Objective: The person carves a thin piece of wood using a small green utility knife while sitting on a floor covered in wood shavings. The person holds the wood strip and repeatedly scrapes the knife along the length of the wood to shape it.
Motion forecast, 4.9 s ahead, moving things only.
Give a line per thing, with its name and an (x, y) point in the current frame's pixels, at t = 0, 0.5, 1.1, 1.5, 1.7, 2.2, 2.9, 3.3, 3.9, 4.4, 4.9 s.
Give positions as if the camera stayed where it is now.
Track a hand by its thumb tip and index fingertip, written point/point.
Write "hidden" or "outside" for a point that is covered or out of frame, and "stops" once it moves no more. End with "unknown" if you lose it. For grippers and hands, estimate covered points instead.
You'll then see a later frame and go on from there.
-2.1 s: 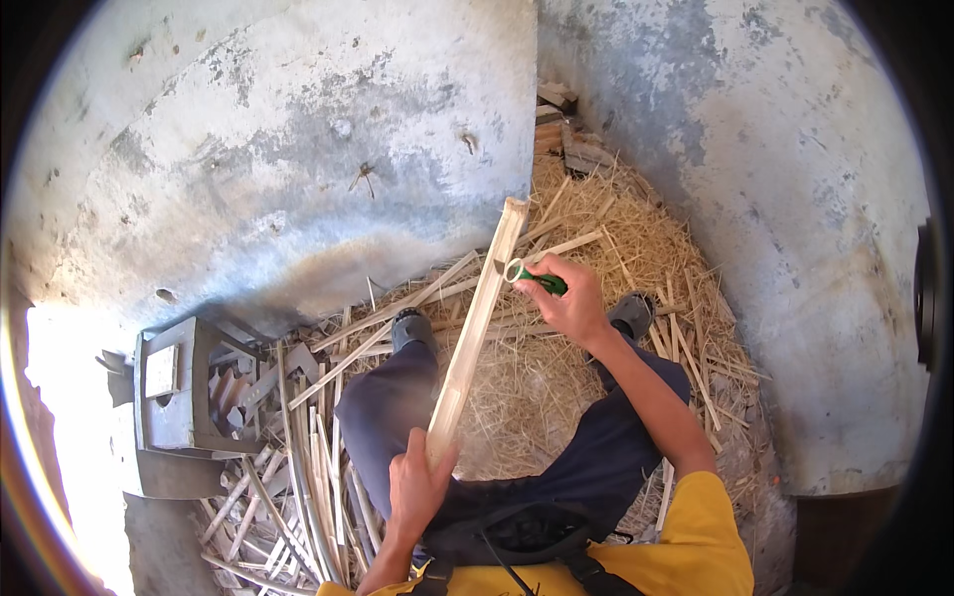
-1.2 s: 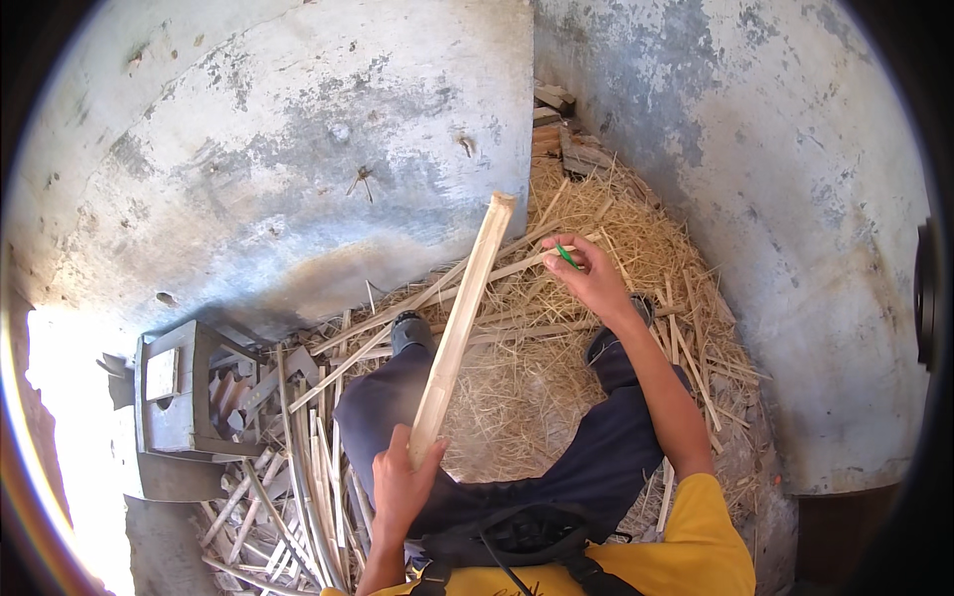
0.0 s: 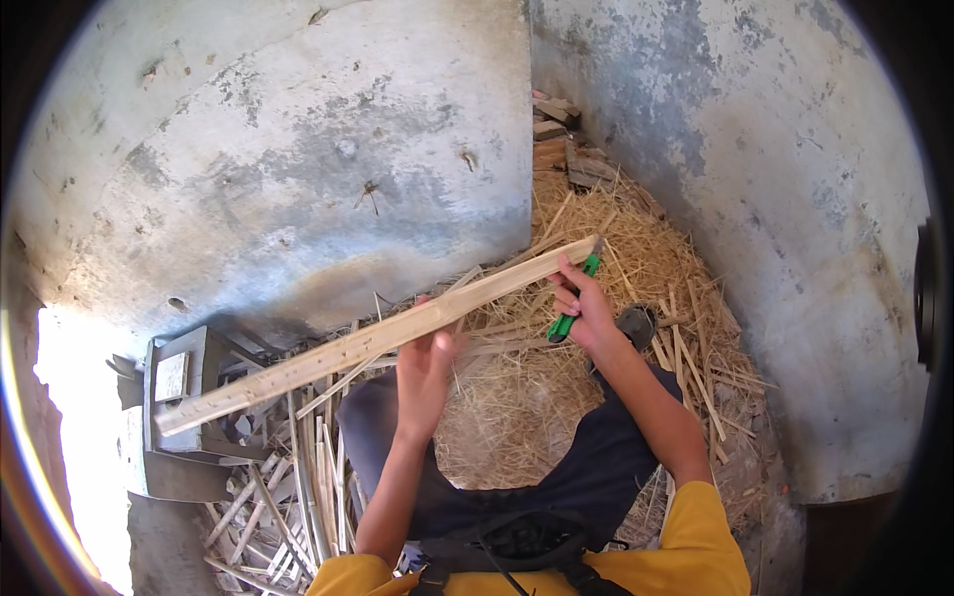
long pale bamboo strip: (380, 337) (245, 288) (413, 215) (516, 300) (515, 302) (512, 308) (473, 289) (482, 287) (484, 286) (481, 286) (476, 296)
green utility knife: (575, 294) (571, 294) (573, 281) (586, 293) (586, 291) (592, 291) (511, 341) (498, 362) (498, 359) (502, 357) (504, 345)
left hand: (441, 334)/(431, 303) (322, 277)/(331, 265) (345, 298)/(346, 316) (439, 377)/(438, 389) (460, 391)/(454, 381) (444, 407)/(448, 426) (448, 386)/(435, 386) (456, 387)/(442, 387) (456, 394)/(447, 397) (452, 395)/(443, 397) (448, 400)/(437, 405)
right hand: (565, 255)/(559, 268) (544, 300)/(542, 299) (549, 275)/(546, 255) (571, 270)/(552, 264) (570, 265)/(558, 263) (578, 253)/(571, 256) (493, 353)/(503, 336) (479, 376)/(485, 364) (477, 376)/(479, 366) (476, 374)/(480, 362) (483, 357)/(480, 347)

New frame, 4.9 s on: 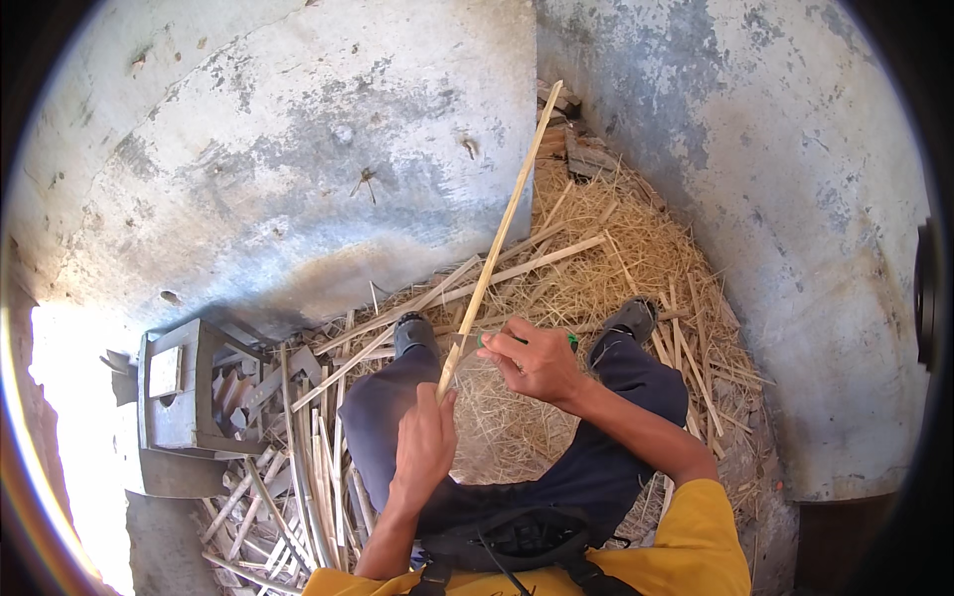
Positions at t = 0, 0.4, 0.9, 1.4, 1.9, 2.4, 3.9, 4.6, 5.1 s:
long pale bamboo strip: (481, 289) (505, 336) (478, 311) (471, 295) (482, 293) (480, 294) (489, 316) (472, 298) (482, 289)
green utility knife: (510, 341) (602, 240) (573, 345) (555, 288) (494, 367) (495, 370) (564, 270) (509, 336) (497, 371)
left hand: (451, 397)/(440, 402) (451, 452)/(439, 453) (432, 428)/(440, 453) (427, 404)/(443, 426) (450, 399)/(445, 403) (455, 398)/(433, 397) (452, 432)/(434, 435) (427, 406)/(446, 437) (442, 396)/(454, 424)
right hand: (488, 353)/(485, 343) (578, 235)/(582, 241) (556, 346)/(554, 331) (536, 290)/(545, 278) (481, 381)/(488, 367) (479, 384)/(483, 372) (540, 267)/(542, 267) (494, 347)/(501, 327) (474, 388)/(476, 373)

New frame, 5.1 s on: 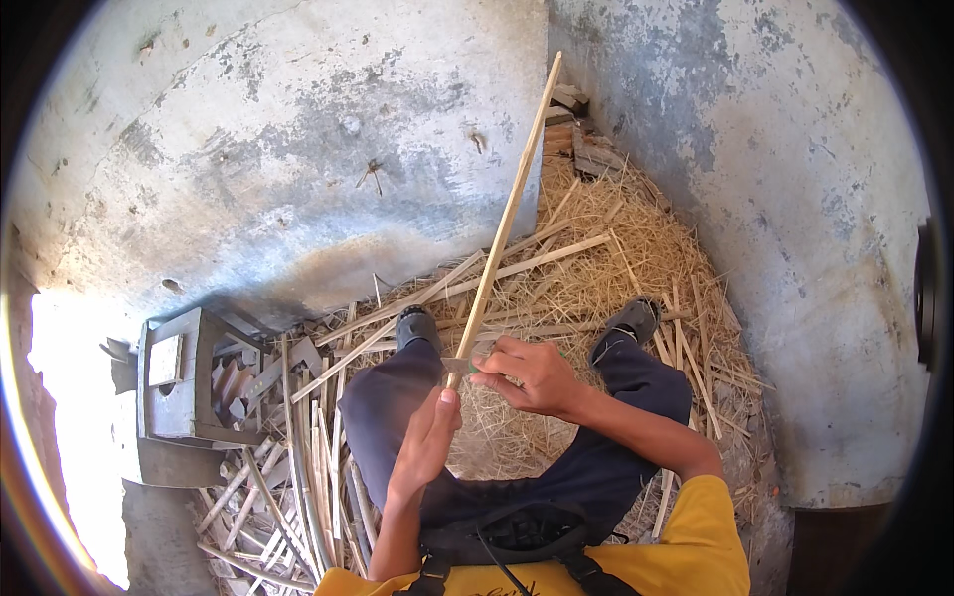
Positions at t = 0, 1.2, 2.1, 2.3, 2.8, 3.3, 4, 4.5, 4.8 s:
long pale bamboo strip: (486, 283) (478, 291) (486, 328) (483, 327) (486, 326) (497, 334) (500, 335) (478, 320) (483, 326)
green utility knife: (499, 367) (505, 357) (550, 275) (549, 274) (553, 262) (586, 278) (601, 284) (589, 267) (575, 266)
left hand: (444, 390)/(455, 418) (445, 399)/(448, 417) (436, 454)/(436, 469) (432, 454)/(434, 471) (435, 452)/(425, 457) (443, 453)/(418, 450) (427, 452)/(404, 448) (410, 450)/(386, 448) (413, 451)/(388, 448)
right hand: (476, 382)/(479, 367) (474, 378)/(474, 364) (531, 268)/(537, 263) (529, 269)/(536, 265) (540, 271)/(546, 264) (561, 299)/(562, 278) (577, 307)/(572, 282) (561, 258)/(547, 247) (543, 271)/(538, 273)

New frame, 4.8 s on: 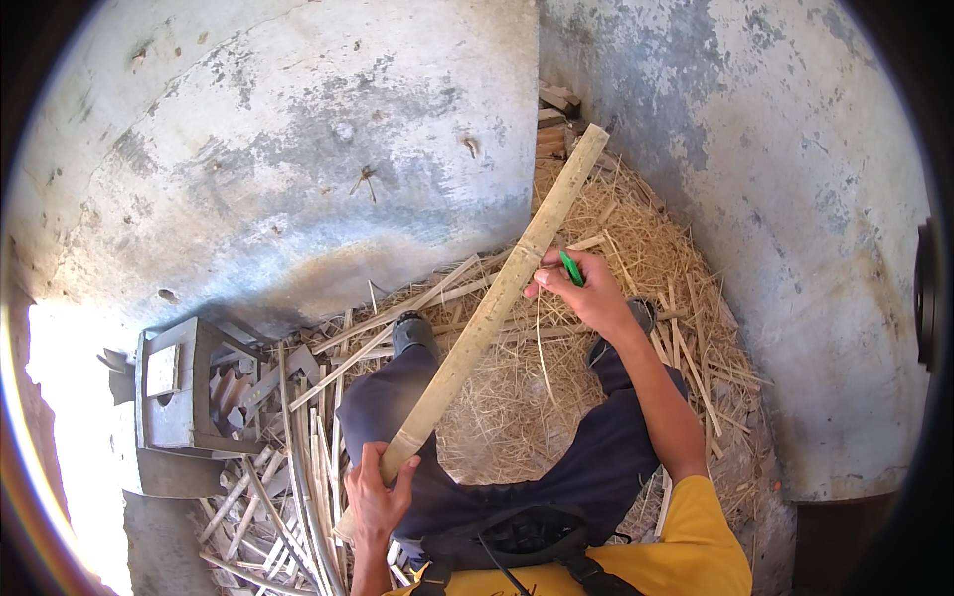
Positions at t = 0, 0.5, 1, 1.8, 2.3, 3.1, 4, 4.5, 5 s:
long pale bamboo strip: (480, 331) (472, 337) (483, 336) (250, 298) (422, 307) (474, 327) (476, 318) (477, 322) (473, 333)
green utility knife: (571, 268) (553, 285) (574, 299) (586, 259) (573, 262) (564, 270) (515, 315) (511, 316) (521, 314)
left hand: (414, 457)/(389, 455) (403, 464)/(382, 458) (372, 479)/(366, 476) (270, 472)/(295, 478) (347, 480)/(376, 499) (402, 410)/(378, 378) (447, 372)/(460, 405) (451, 377)/(462, 409) (451, 387)/(459, 419)
right hand: (539, 274)/(534, 277) (545, 286)/(538, 279) (544, 304)/(534, 311) (574, 252)/(572, 244) (535, 237)/(524, 217) (526, 256)/(525, 251) (502, 327)/(516, 314) (501, 329)/(511, 319) (500, 325)/(507, 317)

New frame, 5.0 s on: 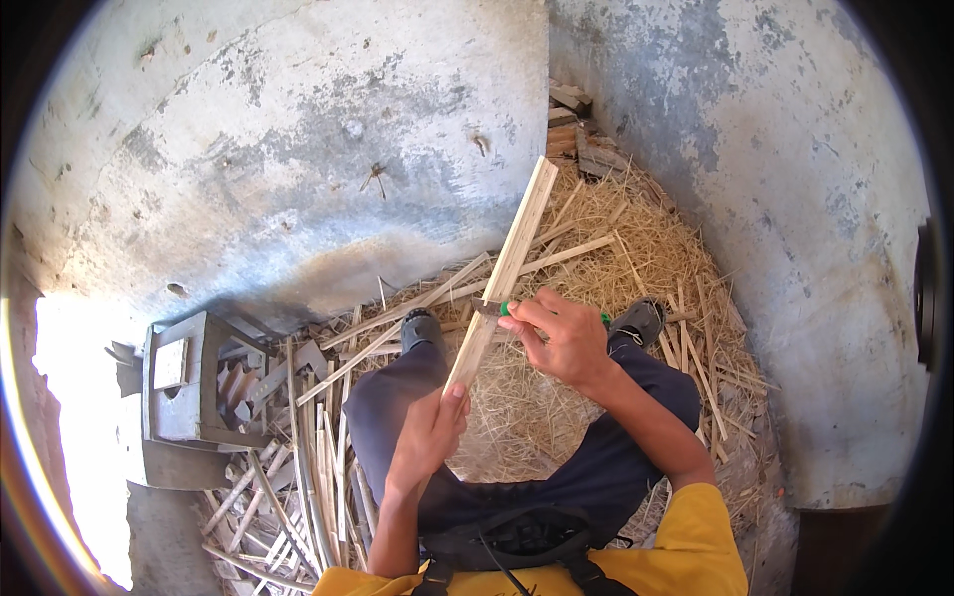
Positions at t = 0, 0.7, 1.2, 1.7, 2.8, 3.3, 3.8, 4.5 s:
long pale bamboo strip: (480, 331) (468, 361) (463, 334) (470, 330) (465, 350) (461, 351) (478, 344) (435, 359)
green utility knife: (528, 313) (630, 238) (498, 349) (501, 341) (525, 299) (508, 301) (532, 296) (564, 267)
left hand: (457, 385)/(464, 417) (435, 445)/(441, 471) (440, 407)/(438, 428) (450, 409)/(444, 424) (441, 436)/(433, 447) (442, 437)/(432, 443) (450, 433)/(438, 435) (409, 445)/(408, 459)
right hand: (506, 324)/(514, 315) (606, 221)/(611, 230) (488, 363)/(495, 351) (489, 352)/(497, 344) (502, 309)/(509, 299) (502, 307)/(511, 301) (511, 301)/(525, 294) (545, 268)/(555, 263)

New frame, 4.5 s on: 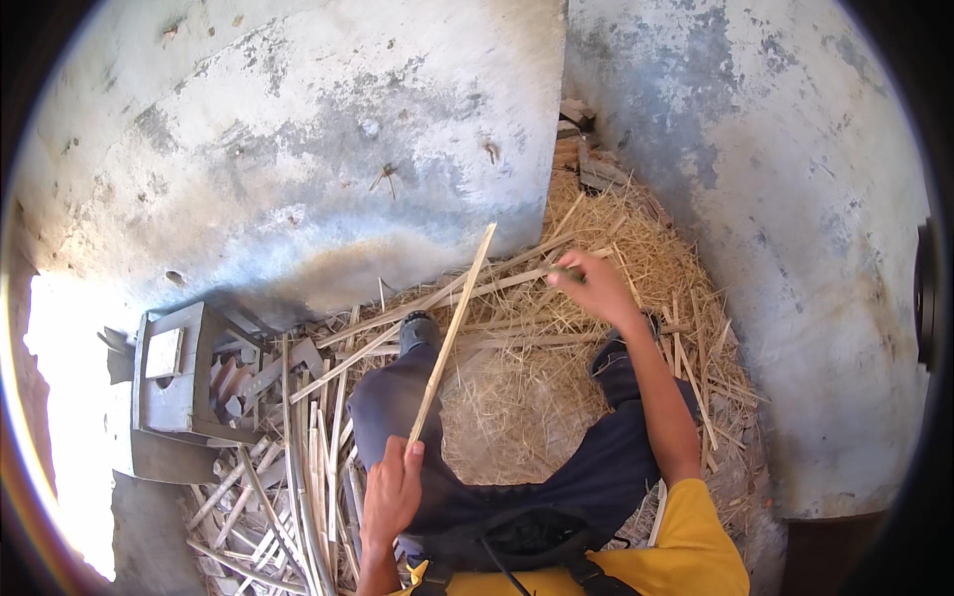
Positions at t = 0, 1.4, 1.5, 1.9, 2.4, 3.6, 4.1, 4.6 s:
long pale bamboo strip: (443, 358) (475, 337) (476, 337) (474, 348) (483, 398) (471, 331) (466, 339) (461, 345)
green utility knife: (569, 274) (508, 342) (508, 342) (521, 320) (614, 230) (510, 349) stops
left hand: (414, 442)/(411, 457) (439, 407)/(453, 440) (439, 408)/(453, 441) (439, 422)/(451, 455) (433, 473)/(444, 502) (457, 409)/(436, 420) (453, 413)/(433, 424) (450, 419)/(430, 426)
right hand: (552, 274)/(561, 270) (485, 355)/(492, 342) (485, 355)/(491, 341) (496, 331)/(502, 319) (585, 227)/(591, 232) (495, 359)/(507, 345) (491, 355)/(505, 345) (488, 356)/(500, 344)

